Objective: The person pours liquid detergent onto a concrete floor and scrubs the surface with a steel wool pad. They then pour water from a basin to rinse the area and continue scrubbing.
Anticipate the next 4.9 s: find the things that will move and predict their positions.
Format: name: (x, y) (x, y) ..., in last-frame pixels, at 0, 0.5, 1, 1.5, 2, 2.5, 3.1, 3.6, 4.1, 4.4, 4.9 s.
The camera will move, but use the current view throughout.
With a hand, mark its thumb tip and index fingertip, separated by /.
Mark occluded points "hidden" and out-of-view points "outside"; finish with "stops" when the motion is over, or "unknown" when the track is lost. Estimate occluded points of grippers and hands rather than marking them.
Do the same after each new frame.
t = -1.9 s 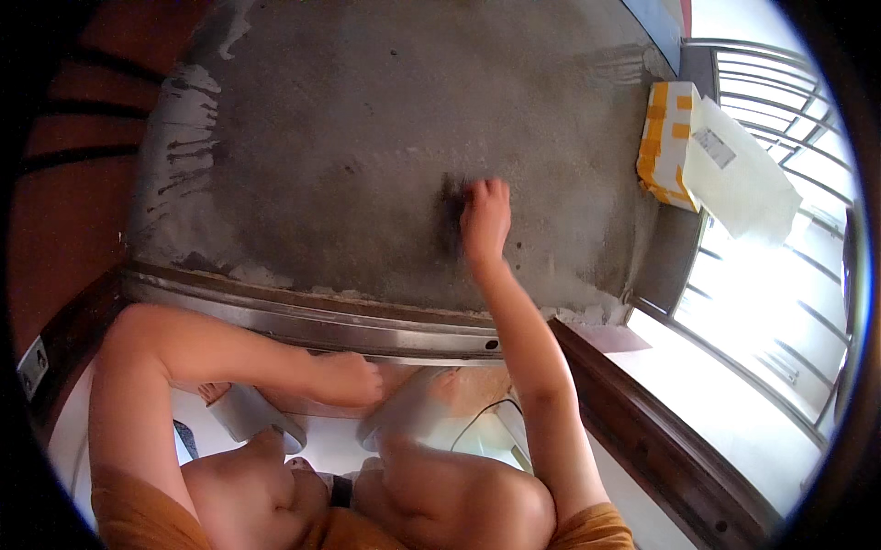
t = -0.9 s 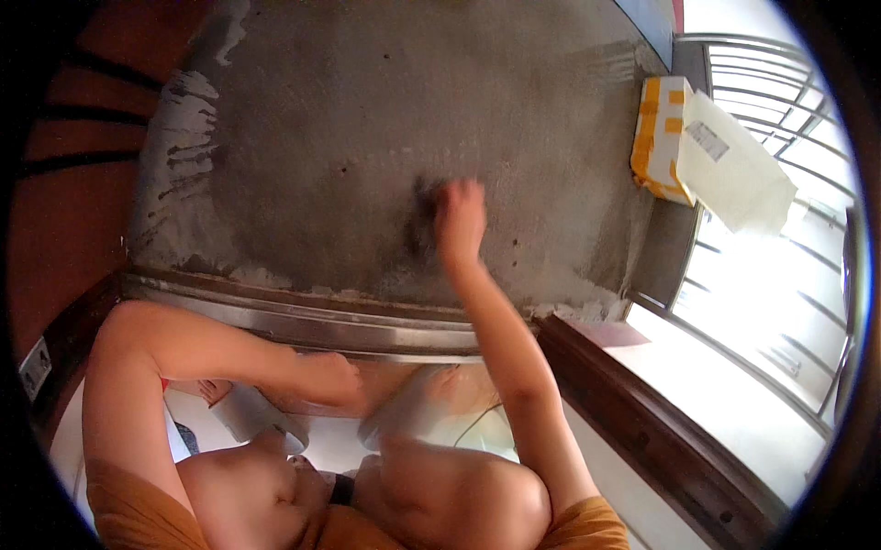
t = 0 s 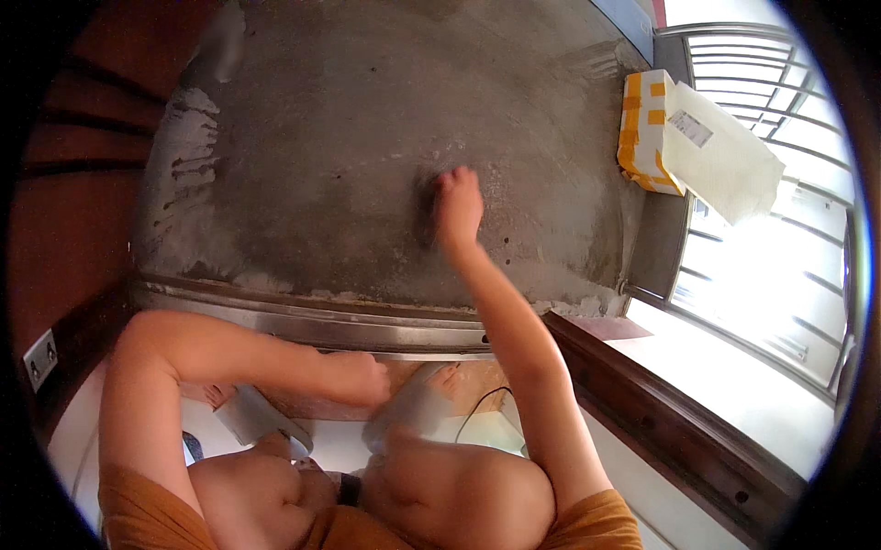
steel wool pad: (440, 188) (514, 254) (507, 268) (495, 260) (299, 77) (271, 135) (315, 49) (324, 29) (164, 230) (170, 103) (137, 277)
left hand: (365, 395)/(367, 390) (337, 385)/(339, 382) (355, 366)/(355, 362) (327, 384)/(329, 380) (269, 418)/(269, 412) (282, 431)/(281, 425) (276, 405)/(274, 399) (270, 384)/(267, 378) (278, 410)/(274, 404) (254, 418)/(250, 412) (258, 422)/(255, 415)
right hand: (443, 186)/(443, 183) (520, 256)/(517, 251) (513, 265)/(510, 261) (497, 268)/(495, 261) (308, 73)/(304, 67) (276, 135)/(275, 129) (323, 48)/(322, 45) (333, 25)/(331, 22) (179, 248)/(160, 233) (180, 105)/(167, 89) (154, 285)/(135, 276)

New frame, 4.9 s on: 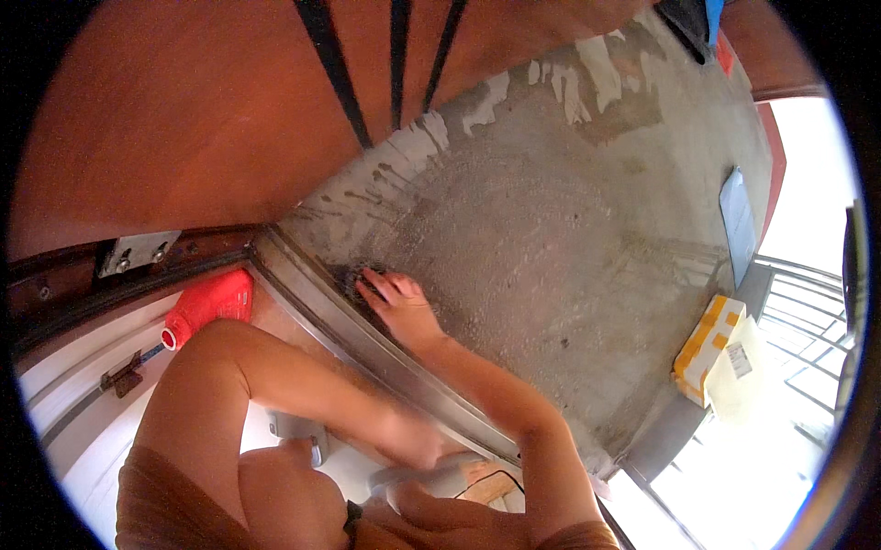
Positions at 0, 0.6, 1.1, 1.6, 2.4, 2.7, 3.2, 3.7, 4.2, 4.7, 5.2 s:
steel wool pad: (368, 282) (578, 140) (338, 198) (507, 174) (355, 289) (295, 222) (491, 404) (392, 306) (530, 418) (549, 331) (594, 431)
left hand: (414, 457)/(412, 450) (412, 441)/(409, 433) (416, 457)/(415, 450) (384, 467)/(383, 459) (375, 459)/(373, 452) (386, 460)/(383, 452) (378, 472)/(376, 466) (396, 473)/(393, 467) (404, 463)/(401, 458) (433, 467)/(429, 461) (448, 468)/(443, 464)
right hand: (384, 303)/(367, 280) (575, 149)/(584, 137) (338, 222)/(330, 199) (508, 192)/(511, 167) (363, 310)/(348, 291) (281, 237)/(277, 228) (500, 424)/(483, 411) (398, 325)/(381, 310) (539, 433)/(527, 422) (550, 347)/(554, 331) (590, 427)/(598, 434)

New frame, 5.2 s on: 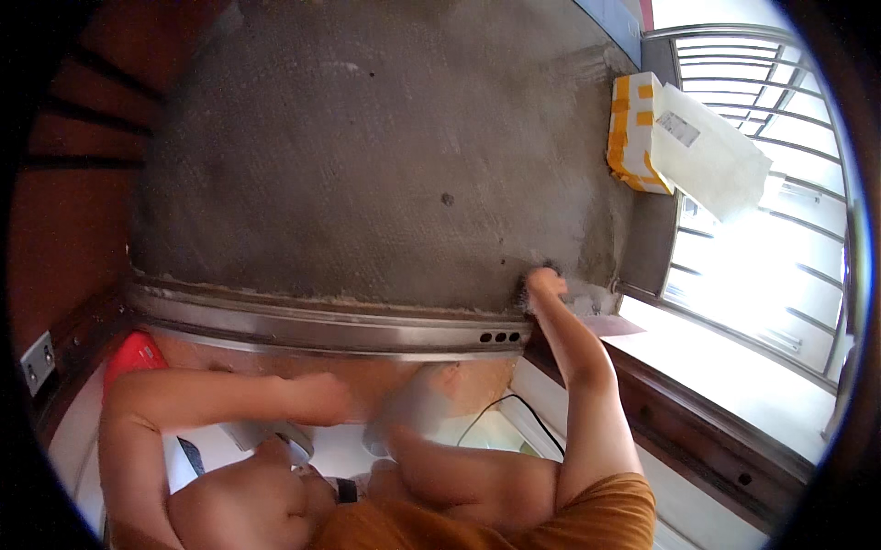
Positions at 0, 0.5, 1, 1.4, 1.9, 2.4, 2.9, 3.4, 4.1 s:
steel wool pad: (542, 276) (266, 150) (547, 262) (309, 4) (315, 34) (475, 108) (227, 220) (452, 146) (549, 255)
left hand: (334, 414)/(331, 411) (347, 389)/(347, 385) (319, 378)/(320, 374) (298, 378)/(295, 373) (302, 363)/(299, 357) (292, 394)/(289, 389) (318, 424)/(316, 419) (315, 419)/(313, 414) (314, 401)/(313, 398)
right hand: (534, 274)/(551, 278) (278, 165)/(271, 149) (554, 252)/(559, 258) (307, 5)/outside (327, 42)/(316, 26) (465, 116)/(482, 102) (253, 236)/(224, 215) (452, 156)/(457, 138) (540, 265)/(547, 252)

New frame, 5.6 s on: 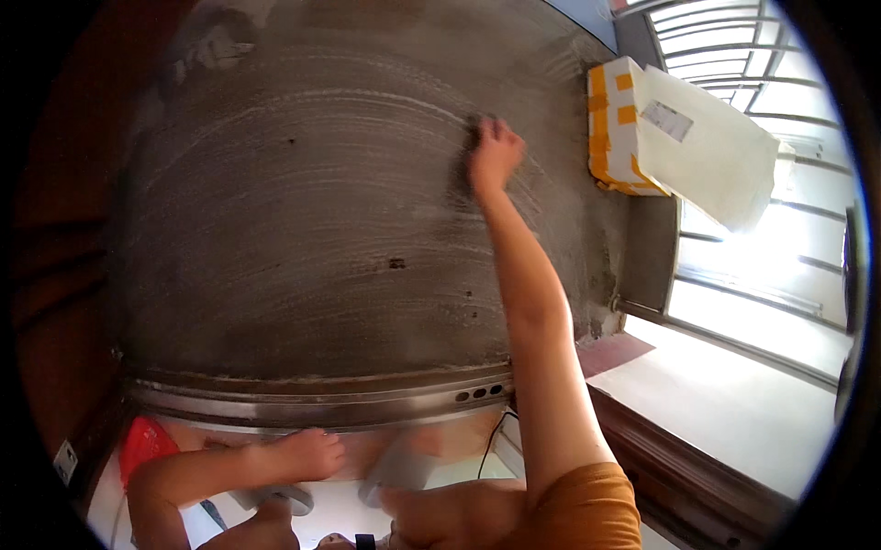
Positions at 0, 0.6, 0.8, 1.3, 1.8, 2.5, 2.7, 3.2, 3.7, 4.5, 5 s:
steel wool pad: (483, 132) (152, 342) (246, 217) (89, 297) (98, 329) (142, 403) (117, 382) (98, 365) (83, 312) (469, 305) (159, 351)
left hand: (325, 464)/(326, 462) (290, 521)/(285, 517) (272, 528)/(267, 522) (259, 529)/(256, 521) (247, 536)/(245, 530) (258, 539)/(256, 533) (261, 541)/(258, 534) (264, 544)/(260, 538) (258, 543)/(254, 537) (241, 539)/(238, 533) (276, 537)/(270, 529)
right hand: (485, 135)/(491, 122) (163, 348)/(151, 320) (243, 244)/(237, 216) (97, 315)/(96, 292) (106, 341)/(98, 320) (146, 406)/(134, 392) (122, 390)/(113, 376) (103, 373)/(97, 363) (84, 324)/(81, 303) (459, 289)/(480, 291) (190, 372)/(163, 352)

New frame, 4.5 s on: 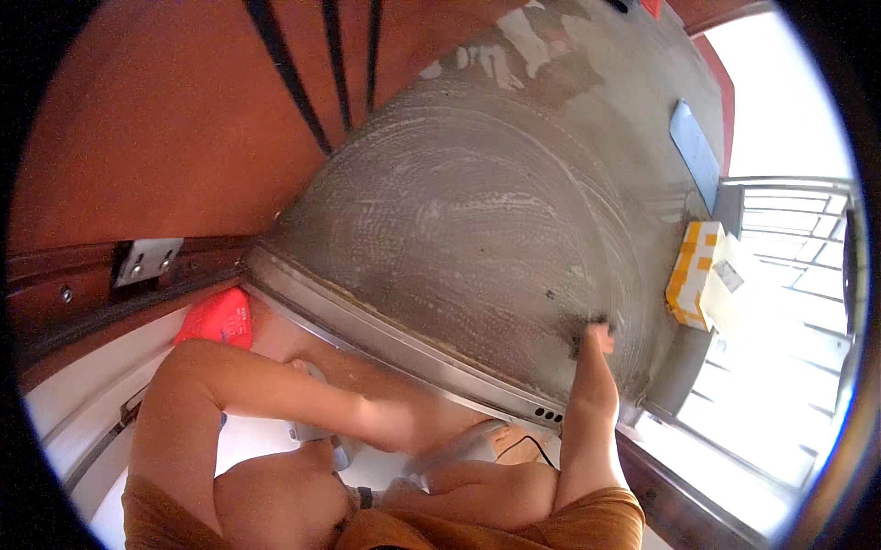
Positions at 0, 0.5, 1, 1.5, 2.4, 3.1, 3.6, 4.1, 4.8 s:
steel wool pad: (596, 330) (407, 234) (596, 365) (411, 269) (447, 214) (613, 313) (424, 173) (612, 345) (514, 317)
left hand: (398, 444)/(392, 437) (425, 451)/(418, 443) (438, 442)/(438, 436) (458, 443)/(455, 438) (447, 435)/(446, 429) (448, 423)/(446, 419) (451, 418)/(450, 415) (449, 412)/(448, 408) (445, 409)/(444, 404)
right hand: (598, 317)/(605, 324) (438, 273)/(430, 243) (597, 356)/(606, 354) (457, 305)/(445, 283) (475, 240)/(473, 221) (617, 311)/(622, 310) (451, 189)/(450, 172) (616, 336)/(623, 333) (539, 332)/(536, 318)

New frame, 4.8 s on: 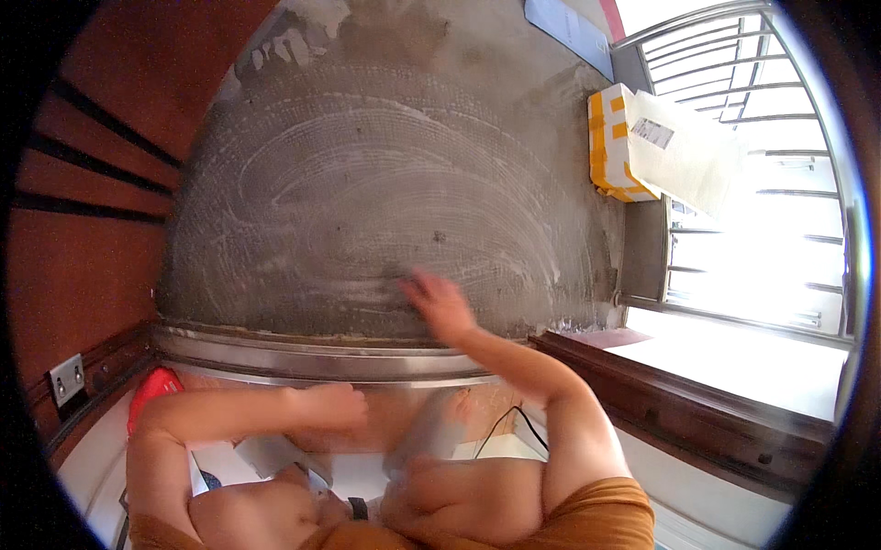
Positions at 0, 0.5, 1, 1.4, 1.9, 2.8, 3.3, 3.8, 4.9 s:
steel wool pad: (413, 285) (408, 253) (508, 320) (363, 304) (419, 263) (423, 256) stops
turquoise plastic basin: hidden hidden hidden hidden hidden (523, 495) (501, 513) (492, 503) (469, 494)
left hand: (343, 422)/(341, 418) (348, 429)/(348, 425) (328, 442)/(326, 438) (348, 449)/(346, 442) (337, 459)/(336, 451) (376, 423)/(374, 413) (349, 409)/(347, 403) (369, 399)/(371, 397) (434, 395)/(443, 401)
right hand: (419, 298)/(410, 284) (414, 279)/(409, 257) (511, 326)/(507, 317) (374, 325)/(366, 316) (448, 273)/(438, 267) (517, 489)/(493, 472) (487, 508)/(475, 501) (457, 529)/(448, 523) (425, 525)/(414, 521)

